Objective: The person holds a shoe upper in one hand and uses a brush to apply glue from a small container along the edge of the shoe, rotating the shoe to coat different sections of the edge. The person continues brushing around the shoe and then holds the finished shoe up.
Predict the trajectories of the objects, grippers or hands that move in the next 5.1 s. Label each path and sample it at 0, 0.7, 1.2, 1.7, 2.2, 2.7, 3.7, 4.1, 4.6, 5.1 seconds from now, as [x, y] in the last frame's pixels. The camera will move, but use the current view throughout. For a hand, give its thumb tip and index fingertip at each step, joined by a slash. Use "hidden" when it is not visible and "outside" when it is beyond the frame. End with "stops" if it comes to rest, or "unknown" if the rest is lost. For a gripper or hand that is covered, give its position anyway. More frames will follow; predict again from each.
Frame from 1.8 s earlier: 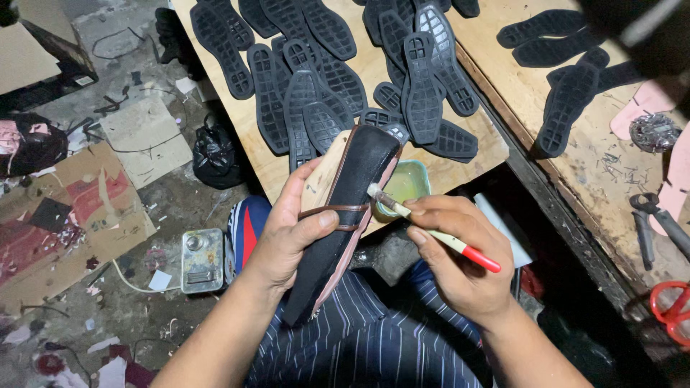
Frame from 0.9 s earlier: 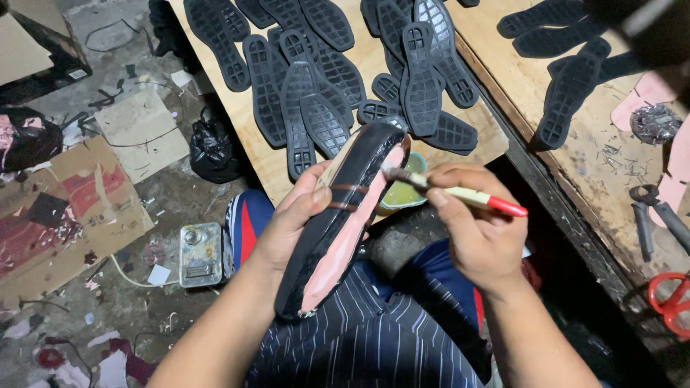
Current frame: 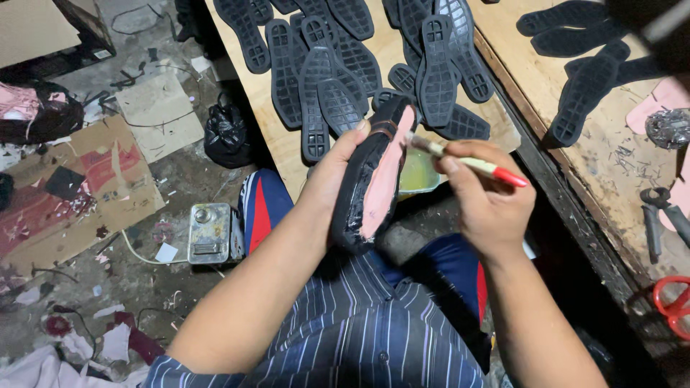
black shoe with brown straps and pink underside: [374, 175] [366, 161] [373, 178] [350, 171] [325, 195] [328, 179] [303, 194] [336, 180] [349, 186] [344, 169]
cream glue brush with red tip: [467, 162] [482, 238] [468, 241] [473, 224] [465, 170] [468, 178] [446, 163] [498, 217] [442, 267] [469, 252]
left hand: [364, 124]/[396, 125] [344, 109]/[377, 118] [362, 126]/[356, 130] [334, 122]/[379, 131] [300, 183]/[346, 185] [328, 215]/[335, 174] [333, 231]/[324, 164] [351, 194]/[336, 127] [367, 199]/[353, 143] [355, 181]/[356, 149]
right hand: [449, 165]/[451, 152] [466, 246]/[476, 230] [456, 248]/[469, 232] [466, 226]/[477, 213] [421, 223]/[468, 158] [418, 228]/[467, 169] [446, 170]/[450, 160] [483, 222]/[488, 208] [416, 270]/[430, 248] [434, 256]/[448, 232]

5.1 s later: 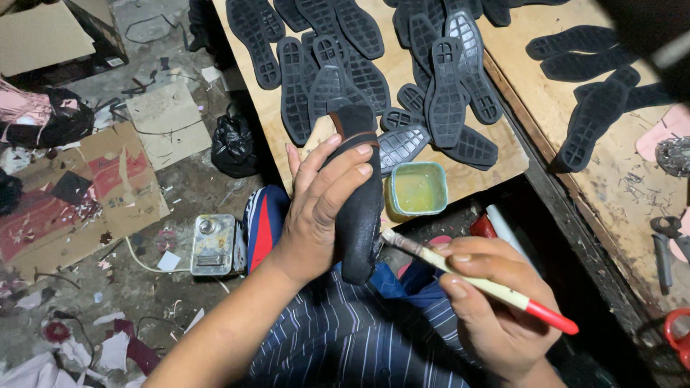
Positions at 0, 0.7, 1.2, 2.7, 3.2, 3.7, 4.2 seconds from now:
black shoe with brown straps and pink underside: [354, 192] [351, 191] [351, 194] [364, 220] stops
cream glue brush with red tip: [479, 282] [453, 301] [451, 297] [462, 287] [456, 280] [461, 282] [449, 281]
left hand: [364, 202]/[366, 173] [344, 194]/[357, 163] [343, 196]/[354, 164] [369, 252]/[360, 176] [367, 253]/[360, 176] [366, 254]/[364, 181] [365, 252]/[364, 184]
right hand: [443, 284]/[458, 261] [420, 296]/[432, 273] [417, 292]/[435, 273] [429, 283]/[444, 263] [424, 273]/[438, 255] [429, 275]/[444, 258] [418, 272]/[434, 257]

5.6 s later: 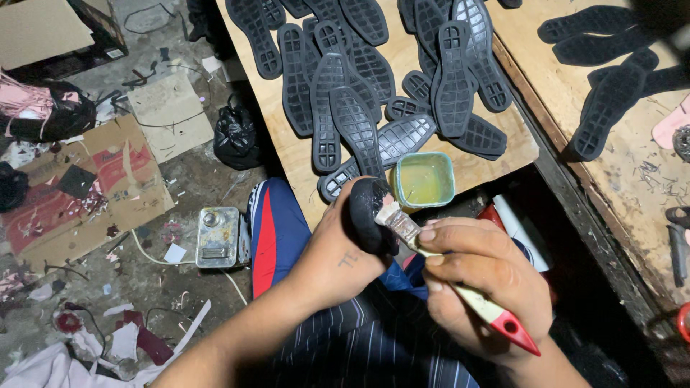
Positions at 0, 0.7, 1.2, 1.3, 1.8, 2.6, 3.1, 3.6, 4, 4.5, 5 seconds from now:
black shoe with brown straps and pink underside: [370, 216] [371, 216] [371, 220] [371, 220] [373, 222] [376, 223] [375, 225] [366, 216] [346, 219] [350, 231] [356, 230]
cream glue brush with red tip: [458, 282] [445, 280] [439, 275] [436, 275] [439, 267] [454, 265] [471, 265] [497, 228] [474, 226] [464, 215] [444, 239]
left hand: [397, 248]/[384, 190] [394, 247]/[385, 198] [395, 262]/[405, 231] [396, 262]/[402, 232] [395, 274]/[412, 238] [390, 273]/[405, 235] [388, 270]/[402, 237] [361, 237]/[374, 192] [337, 202]/[368, 180] [355, 221]/[382, 176] [345, 194]/[377, 191]
right hand: [429, 283]/[439, 261] [419, 286]/[428, 267] [414, 276]/[422, 261] [414, 276]/[420, 260] [417, 278]/[425, 255] [425, 263]/[436, 248] [444, 262]/[449, 249] [468, 233]/[473, 224] [448, 232]/[461, 213] [438, 217]/[451, 198] [425, 244]/[431, 230]

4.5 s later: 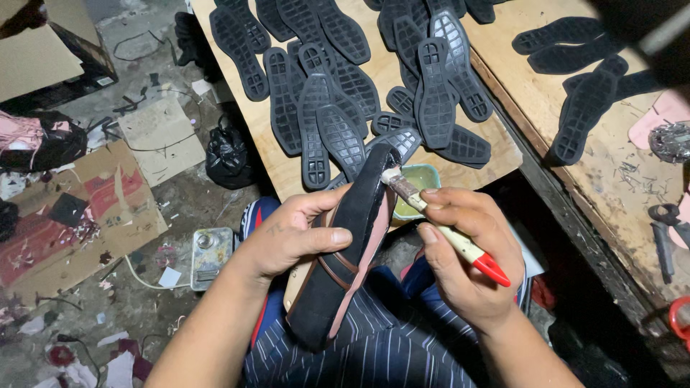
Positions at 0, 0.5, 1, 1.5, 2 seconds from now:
black shoe with brown straps and pink underside: [341, 248] [346, 246] [309, 220] [310, 205] [324, 197]
cream glue brush with red tip: [446, 228] [430, 253] [485, 187] [441, 180] [441, 185]
left hand: [344, 238]/[370, 191] [333, 211]/[366, 206] [274, 181]/[319, 175] [256, 181]/[304, 166] [284, 206]/[305, 162]
right hand: [425, 230]/[436, 211] [414, 257]/[419, 243] [474, 177]/[487, 167] [437, 179]/[439, 157] [394, 301]/[394, 223]

